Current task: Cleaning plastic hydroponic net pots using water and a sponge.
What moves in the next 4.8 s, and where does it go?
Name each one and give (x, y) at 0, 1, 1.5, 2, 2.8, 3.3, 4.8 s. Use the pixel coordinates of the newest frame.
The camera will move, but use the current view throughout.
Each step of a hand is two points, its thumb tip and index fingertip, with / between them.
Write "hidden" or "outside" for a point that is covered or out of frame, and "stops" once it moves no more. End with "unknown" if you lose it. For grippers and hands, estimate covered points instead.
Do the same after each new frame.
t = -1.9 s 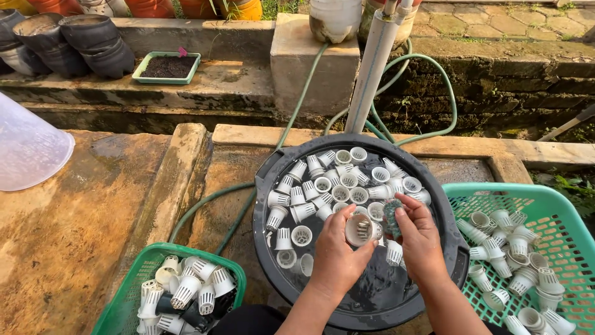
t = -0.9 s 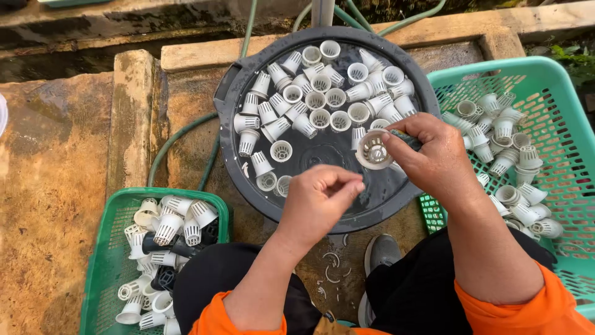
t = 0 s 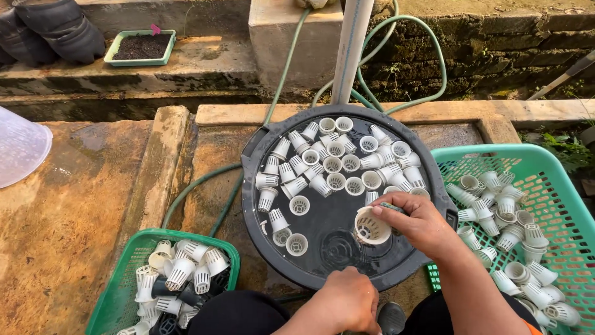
white slotted net pot: (372, 225) (350, 219) (340, 212) (351, 226) (341, 224) (338, 222) (327, 210)
green and yellow sponge: (390, 207) (393, 191) (376, 205) (411, 199) (339, 244) (348, 259) (346, 212)
left hand: (374, 326)/(371, 321) (354, 234)/(353, 197) (350, 228)/(330, 203) (336, 222)/(350, 205) (336, 192)/(335, 196) (328, 190)/(332, 196) (313, 188)/(326, 195)
right hand: (376, 210)/(369, 212) (393, 193)/(395, 180) (389, 210)/(388, 189) (431, 174)/(408, 179) (341, 246)/(332, 233) (338, 246)/(324, 233) (350, 246)/(348, 210)

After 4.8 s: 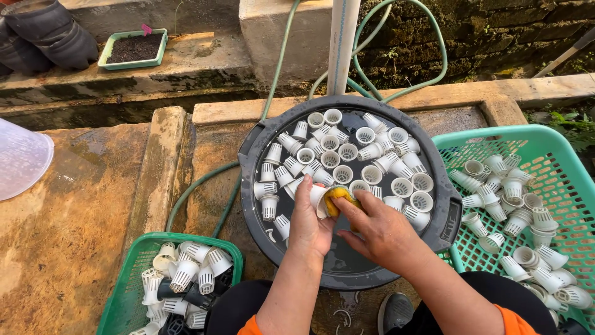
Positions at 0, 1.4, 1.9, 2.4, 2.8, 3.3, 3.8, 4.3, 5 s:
white slotted net pot: (321, 200) (331, 204) (329, 204) (334, 205) (332, 208) (335, 209) (335, 218) (333, 211) (337, 213)
green and yellow sponge: (338, 200) (342, 205) (347, 203) (353, 222) (347, 211) (348, 213) (363, 253) hidden hidden
left hand: (305, 178)/(319, 184) (320, 182)/(327, 188) (314, 182)/(327, 188) (324, 184)/(324, 177) (317, 184)/(323, 186) (319, 186)/(327, 187) (322, 189)/(331, 183) (304, 184)/(323, 183) (298, 185)/(325, 189)
right hand: (345, 234)/(339, 198) (347, 226)/(338, 213) (353, 219)/(340, 207) (342, 216)/(340, 228) (351, 229)/(339, 219) (348, 231)/(339, 221) (347, 236)/(335, 240) (345, 234)/(340, 234) (346, 238)/(341, 240)

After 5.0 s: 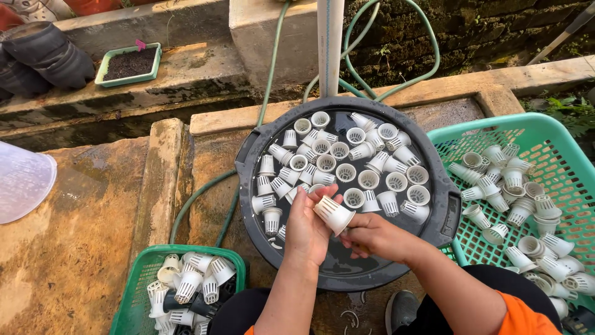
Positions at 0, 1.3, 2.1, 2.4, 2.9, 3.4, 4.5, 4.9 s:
white slotted net pot: (334, 215) (328, 215) (317, 203) (319, 207) (325, 206) (335, 219) (338, 215) (340, 210)
green and yellow sponge: hidden hidden (358, 204) (414, 178) (347, 211) (344, 207) (352, 210) (360, 202)
left hand: (294, 190)/(321, 192) (296, 192)/(315, 191) (296, 193)/(309, 190) (297, 186)/(318, 186) (299, 192)/(326, 178) (300, 208)/(341, 187) (344, 224)/(334, 202) (338, 207)/(331, 198)
right hand: (345, 240)/(340, 243) (342, 234)/(330, 226) (377, 225)/(342, 203) (415, 183)/(401, 155) (355, 222)/(347, 198) (346, 226)/(332, 204) (359, 222)/(349, 212) (369, 210)/(365, 204)

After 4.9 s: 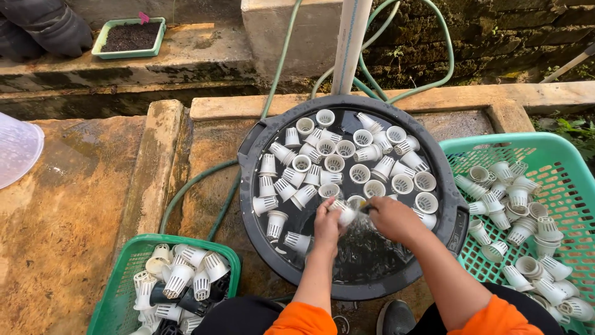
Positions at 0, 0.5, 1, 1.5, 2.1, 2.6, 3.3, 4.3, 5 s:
white slotted net pot: (343, 213) (338, 208) (356, 214) (344, 220) (311, 222) hidden hidden hidden hidden
green and yellow sponge: (365, 207) (371, 211) (447, 193) (431, 216) (353, 220) (367, 217) (391, 212) (341, 211) (342, 243)
white slotted net pot: (325, 270) (325, 270) (325, 270) (325, 270) (325, 270) (342, 256) (332, 223) (318, 217) (329, 231)
left hand: (341, 209)/(334, 199) (335, 211)/(328, 201) (343, 196)/(366, 184) (339, 204)/(367, 200) (305, 215)/(299, 196) (243, 254)/(203, 218) (307, 192)/(332, 195) (301, 187)/(322, 188) (324, 193)/(333, 203)
right hand: (374, 215)/(369, 209) (381, 218)/(373, 211) (459, 171)/(440, 155) (430, 178)/(421, 178) (347, 213)/(357, 224) (348, 243)/(354, 237) (385, 222)/(388, 200) (344, 236)/(332, 213) (345, 247)/(345, 261)

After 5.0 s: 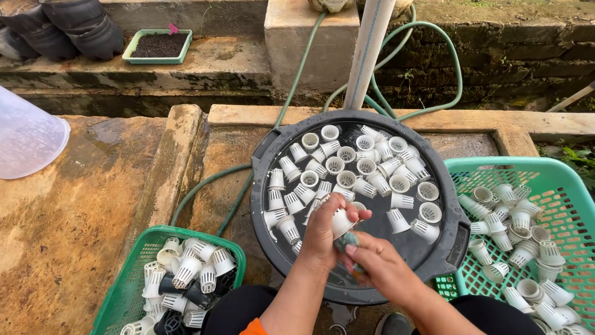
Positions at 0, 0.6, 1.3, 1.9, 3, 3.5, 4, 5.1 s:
green and yellow sponge: (348, 245) (354, 219) (358, 212) (356, 247) hidden (369, 213) (436, 196) (398, 208)
white slotted net pot: (341, 223) (342, 215) (341, 209) (344, 229) (354, 211) (353, 215) (344, 214) (336, 216)
left hand: (335, 196)/(343, 207) (326, 191)/(336, 197) (318, 191)/(338, 195) (347, 195)/(346, 190) (342, 201)/(343, 191) (343, 201)/(344, 200) (321, 192)/(343, 191) (313, 192)/(331, 189)
right hand: (350, 248)/(349, 261) (360, 238)/(344, 218) (362, 233)/(348, 211) (353, 251)/(349, 258) (365, 240)/(360, 227) (376, 232)/(359, 216) (455, 193)/(432, 177) (411, 215)/(395, 196)

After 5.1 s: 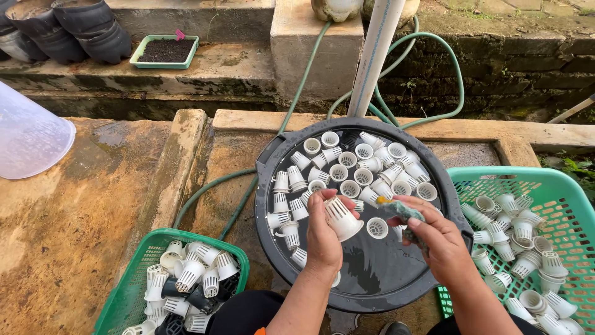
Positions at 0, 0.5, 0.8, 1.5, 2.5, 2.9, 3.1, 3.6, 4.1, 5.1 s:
green and yellow sponge: (402, 213) (373, 231) (367, 241) (371, 236) (377, 211) (386, 224) (391, 212) (376, 216) (382, 223) (363, 225)
white slotted net pot: (342, 219) (355, 224) (370, 226) (369, 218) (365, 224) (373, 229) (374, 218) (368, 231) (372, 230) (353, 219)
left hand: (317, 195)/(335, 193) (338, 196)/(367, 196) (329, 210)/(380, 219) (350, 204)/(364, 210) (348, 209)/(362, 214) (353, 210)/(371, 216) (341, 202)/(372, 201) (350, 208)/(366, 213) (357, 212)/(369, 218) (339, 206)/(353, 213)
right hand: (414, 221)/(398, 201) (381, 238)/(377, 219) (375, 245)/(371, 227) (370, 241)/(378, 228) (372, 221)/(371, 212) (389, 208)/(374, 209) (392, 218)/(385, 209) (375, 221)/(373, 211) (388, 206)/(376, 207) (364, 229)/(360, 215)

